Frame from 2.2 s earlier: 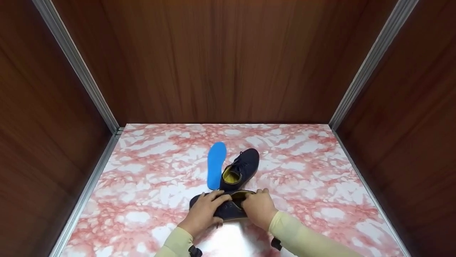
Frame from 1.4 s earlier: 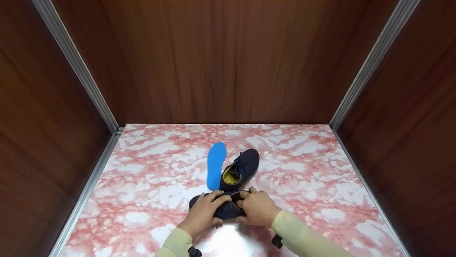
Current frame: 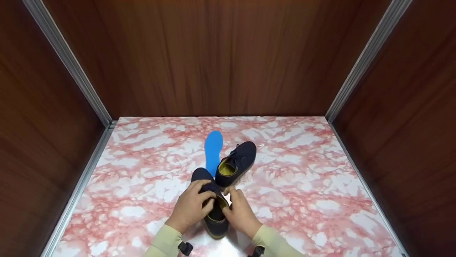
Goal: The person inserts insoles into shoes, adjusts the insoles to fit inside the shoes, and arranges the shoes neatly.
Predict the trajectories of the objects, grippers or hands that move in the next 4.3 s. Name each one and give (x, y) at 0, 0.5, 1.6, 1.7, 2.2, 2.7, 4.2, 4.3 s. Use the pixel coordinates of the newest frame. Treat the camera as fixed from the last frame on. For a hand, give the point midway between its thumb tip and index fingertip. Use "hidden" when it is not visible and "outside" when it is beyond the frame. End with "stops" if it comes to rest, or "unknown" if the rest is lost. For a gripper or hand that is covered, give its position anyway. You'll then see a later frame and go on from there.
navy lace-up shoe: (212, 201) (208, 198) (219, 192) stops
left hand: (217, 195) (213, 192) (224, 183) (224, 182) (215, 182) stops
right hand: (229, 198) (223, 199) (231, 190) (233, 190) (236, 192) (223, 184) (227, 186) (228, 186)

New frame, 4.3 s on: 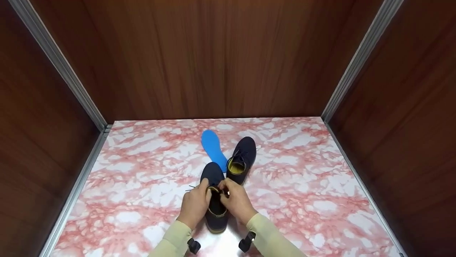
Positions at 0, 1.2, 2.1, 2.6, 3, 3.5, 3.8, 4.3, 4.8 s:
navy lace-up shoe: (214, 196) (214, 196) (215, 197) (215, 196) (214, 195) (214, 194) (215, 193) (207, 189) (195, 182)
left hand: (212, 185) (216, 188) (213, 186) (213, 186) (210, 181) (217, 198) (217, 206) (210, 204) (197, 193)
right hand: (225, 189) (222, 183) (224, 185) (226, 185) (225, 183) (229, 186) (223, 200) (216, 199) (202, 190)

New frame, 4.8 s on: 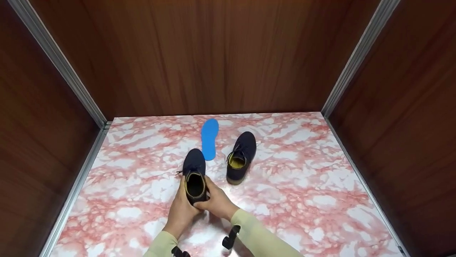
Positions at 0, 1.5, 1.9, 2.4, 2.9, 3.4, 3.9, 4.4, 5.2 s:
navy lace-up shoe: (195, 178) (191, 169) stops
navy lace-up shoe: (241, 157) (241, 157) (241, 157) (244, 154) (246, 155) (253, 154) (254, 157) (252, 161) (248, 171)
left hand: (197, 188) (195, 179) (195, 180) (195, 180) (194, 180) (195, 180) (194, 180) (193, 177) (188, 182)
right hand: (202, 186) (210, 157) (213, 158) (219, 159) (242, 152) (255, 149) (262, 157) (260, 162) (258, 170)

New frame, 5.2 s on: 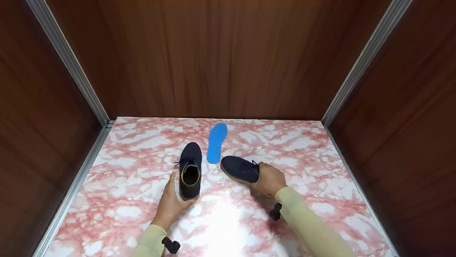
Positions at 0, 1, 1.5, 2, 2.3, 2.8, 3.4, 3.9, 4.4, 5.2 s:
navy lace-up shoe: (249, 174) (244, 189) (241, 195) (236, 201) (232, 204) (232, 204) (222, 209) (222, 209) (218, 207) (216, 207)
left hand: (188, 183) (185, 207) (189, 205) (203, 206) (210, 206) stops
right hand: (258, 175) (255, 191) (253, 195) (249, 201) (244, 204) (244, 205) (233, 209) (233, 210) (229, 207) (225, 207)

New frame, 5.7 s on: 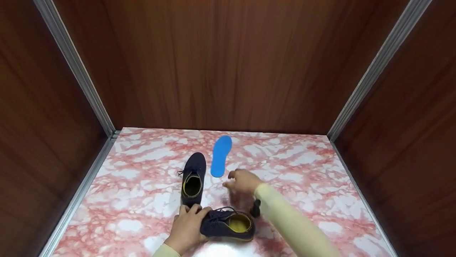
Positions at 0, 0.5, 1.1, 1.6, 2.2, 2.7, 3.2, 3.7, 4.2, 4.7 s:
blue and black insole: (220, 156) (220, 156) (231, 158) (246, 166) (257, 178) (259, 179) (263, 177) (261, 176) (260, 175) (273, 174)
right hand: (229, 180) (227, 173) (235, 177) (247, 177) (250, 176) (248, 182) (261, 172) (261, 178) (262, 175) (281, 172)

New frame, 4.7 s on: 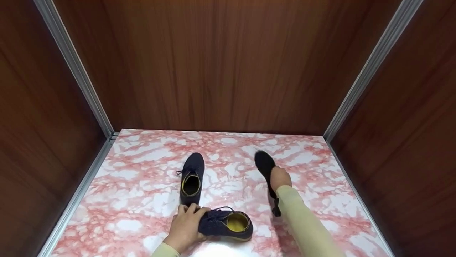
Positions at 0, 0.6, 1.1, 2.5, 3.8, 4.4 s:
left hand: (212, 220) (211, 220) (212, 220) (235, 220) (231, 215) (221, 225)
right hand: (278, 172) (271, 177) (269, 173) stops

